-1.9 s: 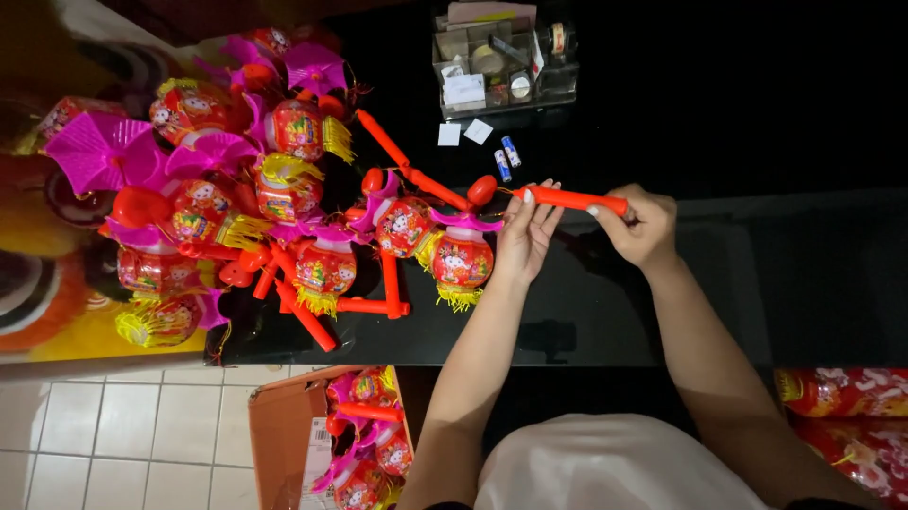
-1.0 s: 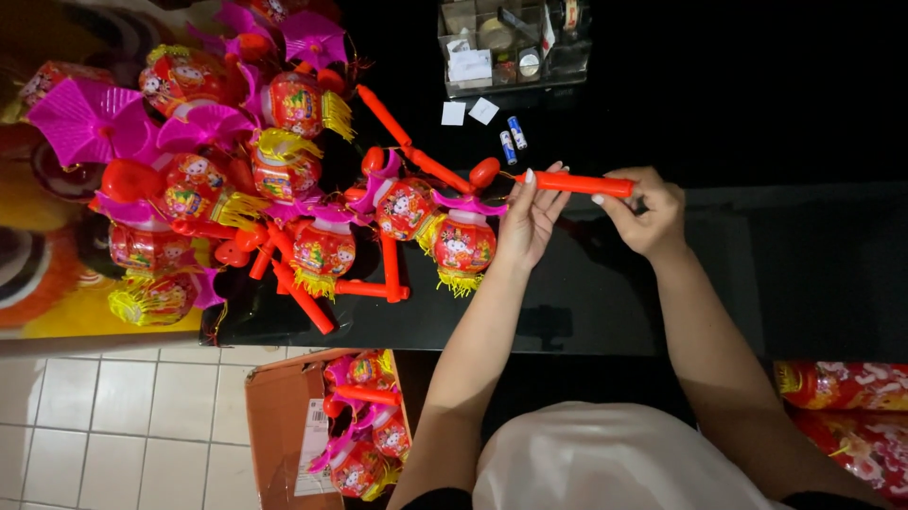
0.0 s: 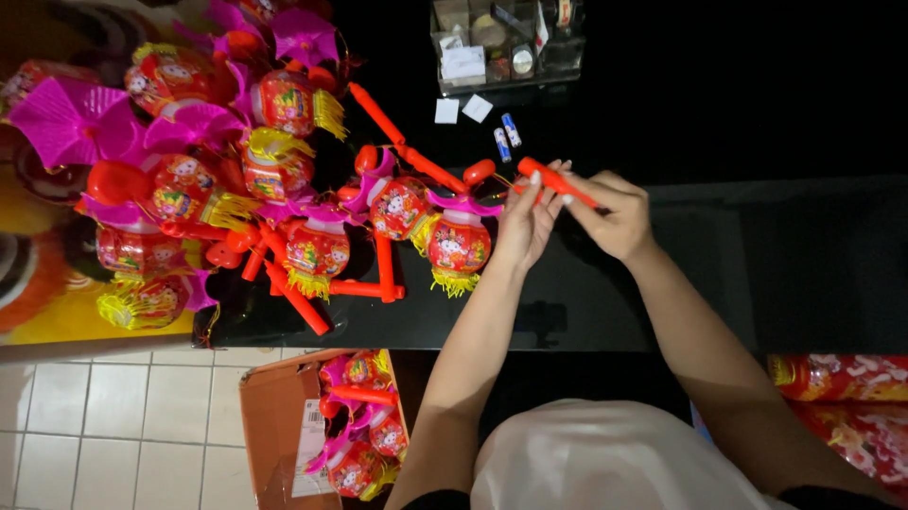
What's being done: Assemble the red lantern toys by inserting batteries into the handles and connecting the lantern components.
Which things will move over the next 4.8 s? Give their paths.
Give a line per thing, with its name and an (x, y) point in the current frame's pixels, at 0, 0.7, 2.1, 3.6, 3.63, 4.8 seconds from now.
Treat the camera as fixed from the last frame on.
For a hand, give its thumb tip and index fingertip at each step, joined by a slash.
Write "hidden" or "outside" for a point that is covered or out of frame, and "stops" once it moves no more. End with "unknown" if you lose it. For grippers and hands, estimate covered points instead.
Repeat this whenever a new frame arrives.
red tube lantern handle: (559, 184) (532, 190) (534, 185) (534, 195) (535, 196) (539, 187)
blue and white battery: (502, 144) (505, 135) (557, 146) hidden hidden hidden
blue and white battery: (511, 129) (511, 129) (511, 129) (511, 129) (511, 129) (549, 156)
left hand: (539, 176)/(534, 181) (512, 173)/(531, 186) (520, 177)/(521, 191) (519, 182)/(521, 191) (519, 182)/(521, 192) (526, 178)/(526, 188)
right hand: (566, 195)/(564, 178) (501, 145)/(502, 124) (565, 134)/(566, 110) (505, 155)/(517, 113) (506, 153)/(519, 120) (545, 192)/(540, 126)

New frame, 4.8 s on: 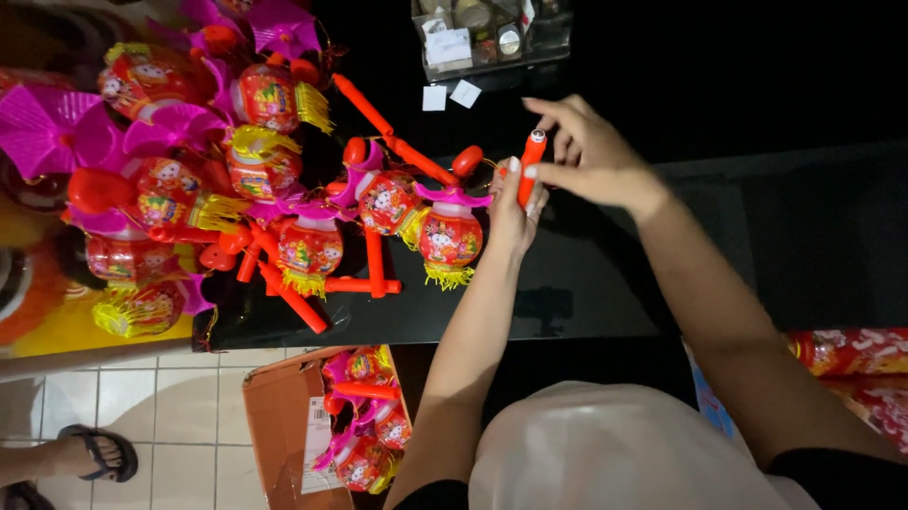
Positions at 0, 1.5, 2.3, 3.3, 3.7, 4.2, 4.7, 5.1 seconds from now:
red tube lantern handle: (529, 169) (560, 165) (568, 167) (580, 174) stops
left hand: (515, 161)/(516, 171) (534, 137)/(539, 123) (551, 145)/(547, 121) (553, 148)/(548, 115) (553, 148)/(549, 120) stops
right hand: (535, 173)/(526, 106) (565, 167)/(559, 157) (567, 167)/(567, 162) (579, 152)/(563, 175) (575, 157)/(557, 173) stops

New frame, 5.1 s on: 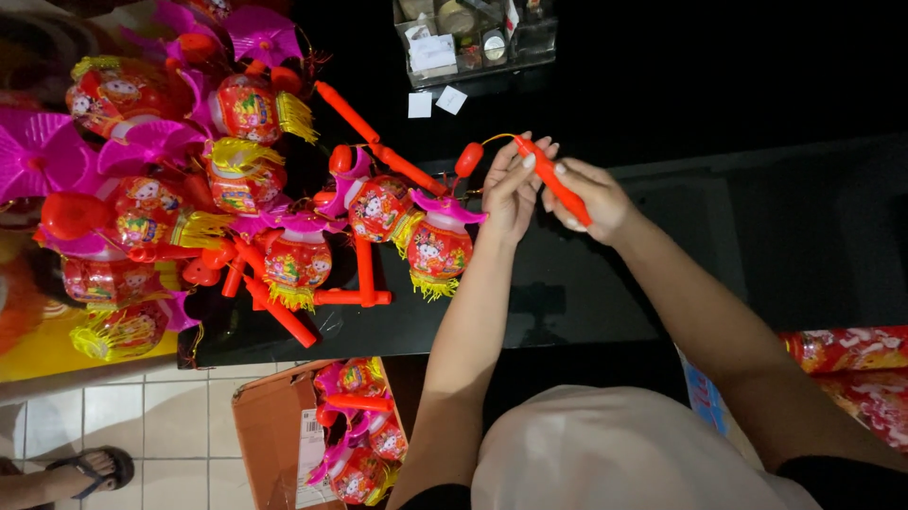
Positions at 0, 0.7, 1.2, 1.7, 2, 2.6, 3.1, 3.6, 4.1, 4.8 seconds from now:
red lantern with pink roof and yellow tassel: (440, 246) (440, 246) (440, 246) (440, 246) (440, 246) (474, 202) (566, 243) (530, 213) (534, 221) (530, 227)
red tube lantern handle: (560, 188) (552, 173) (558, 166) (551, 166) (552, 166) (599, 136) (672, 154) (594, 192) (586, 201) (580, 210)
left hand: (534, 160)/(530, 135) (535, 160)/(522, 144) (541, 154)/(538, 132) (540, 156)/(539, 137) (542, 156)/(542, 140) (627, 252)/(591, 189) (553, 282)/(530, 160) (518, 231)/(523, 188) (527, 240)/(528, 196) (521, 235)/(517, 214)
right hand: (558, 166)/(546, 180) (544, 188)/(553, 153) (550, 175)/(548, 177) (550, 173)/(547, 197) (551, 171)/(547, 195) (592, 146)/(586, 153) (702, 154)/(613, 124) (599, 173)/(578, 188) (590, 185)/(576, 203) (579, 234)/(576, 198)

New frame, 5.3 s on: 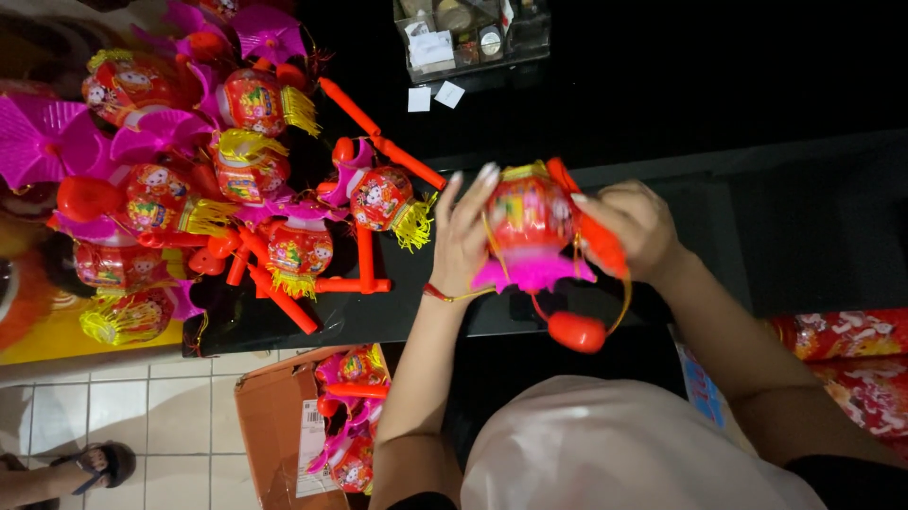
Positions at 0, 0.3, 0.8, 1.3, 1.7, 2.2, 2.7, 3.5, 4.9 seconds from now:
red lantern with pink roof and yellow tassel: (529, 221) (528, 228) (497, 219) (500, 227) (485, 221) (462, 209) (452, 210) stops
red tube lantern handle: (587, 220) (594, 206) (584, 193) (580, 191) (597, 177) (579, 185) (570, 170) stops
left hand: (525, 254)/(517, 208) (541, 260)/(540, 211) (522, 219)/(472, 235) (567, 346)/(573, 325) (564, 174)/(554, 175) (552, 160)/(554, 142) (531, 155)/(533, 141) stops
right hand: (582, 244)/(579, 198) (598, 194)/(587, 205) (573, 162)/(566, 190) (572, 172)/(556, 182) (591, 155)/(580, 161) (574, 175)/(561, 172) (569, 184)/(569, 173) (593, 165)/(597, 185) (598, 160)/(615, 174)

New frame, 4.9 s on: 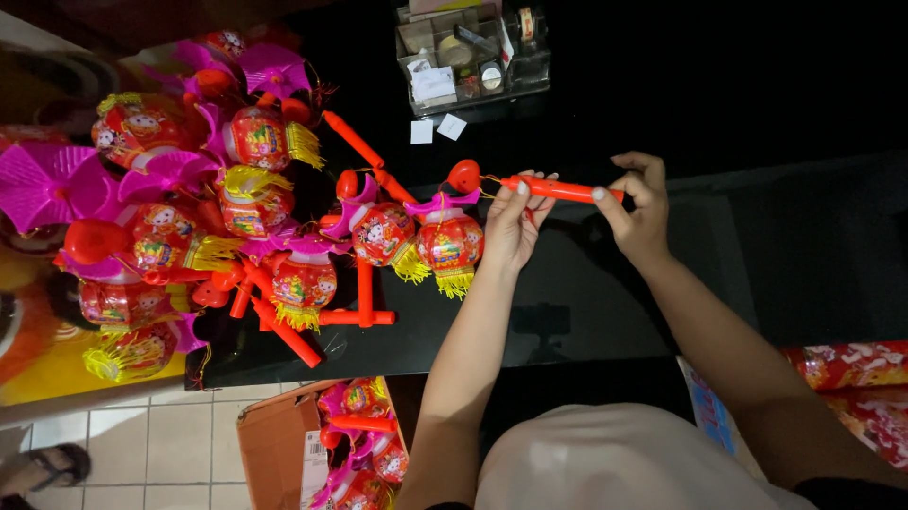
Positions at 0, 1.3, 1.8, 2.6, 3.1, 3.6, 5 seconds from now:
red tube lantern handle: (567, 191) (567, 191) (566, 193) (564, 191) (548, 224) (540, 248) (560, 133)
blue and white battery: hidden hidden hidden hidden (516, 188) (517, 207) (563, 153)
left hand: (526, 183)/(530, 169) (526, 187)/(529, 172) (517, 184)/(523, 172) (516, 180)/(523, 169) (495, 175)/(517, 173) (495, 173)/(520, 170) (506, 168)/(522, 159)
right hand: (594, 188)/(611, 201) (600, 186)/(611, 198) (584, 204)/(602, 195) (586, 197)/(601, 203) (561, 240)/(563, 236) (535, 260)/(535, 239) (551, 155)/(566, 134)

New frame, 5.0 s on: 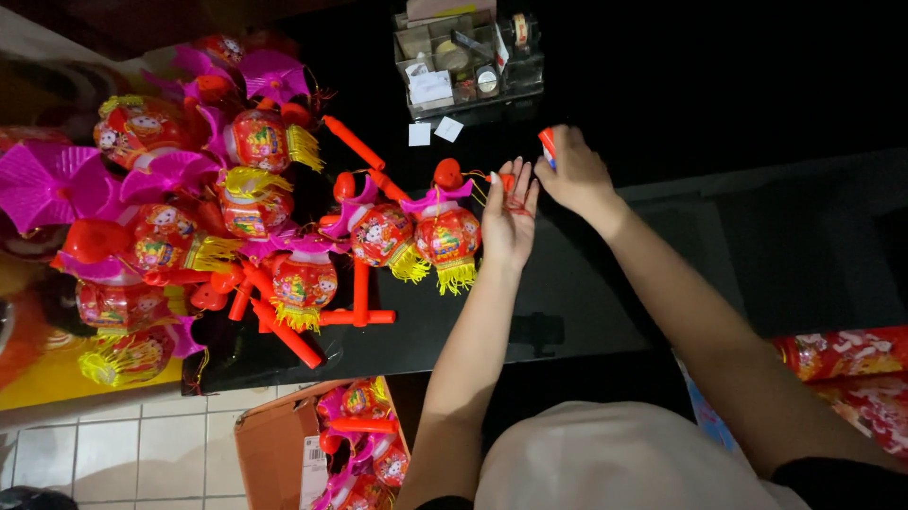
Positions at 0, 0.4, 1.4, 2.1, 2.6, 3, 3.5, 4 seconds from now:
red tube lantern handle: (548, 140) (545, 132) (545, 212) stops
blue and white battery: (550, 159) (528, 150) stops
left hand: (495, 174)/(511, 165) (504, 178)/(509, 165) (506, 187)/(508, 170) stops
right hand: (539, 161)/(553, 141) (536, 137)/(552, 122) (553, 221)/(553, 217) (558, 224)/(570, 215) (554, 223)/(572, 212) (555, 223)/(572, 220) (559, 217)/(570, 222) (557, 215)/(565, 220)

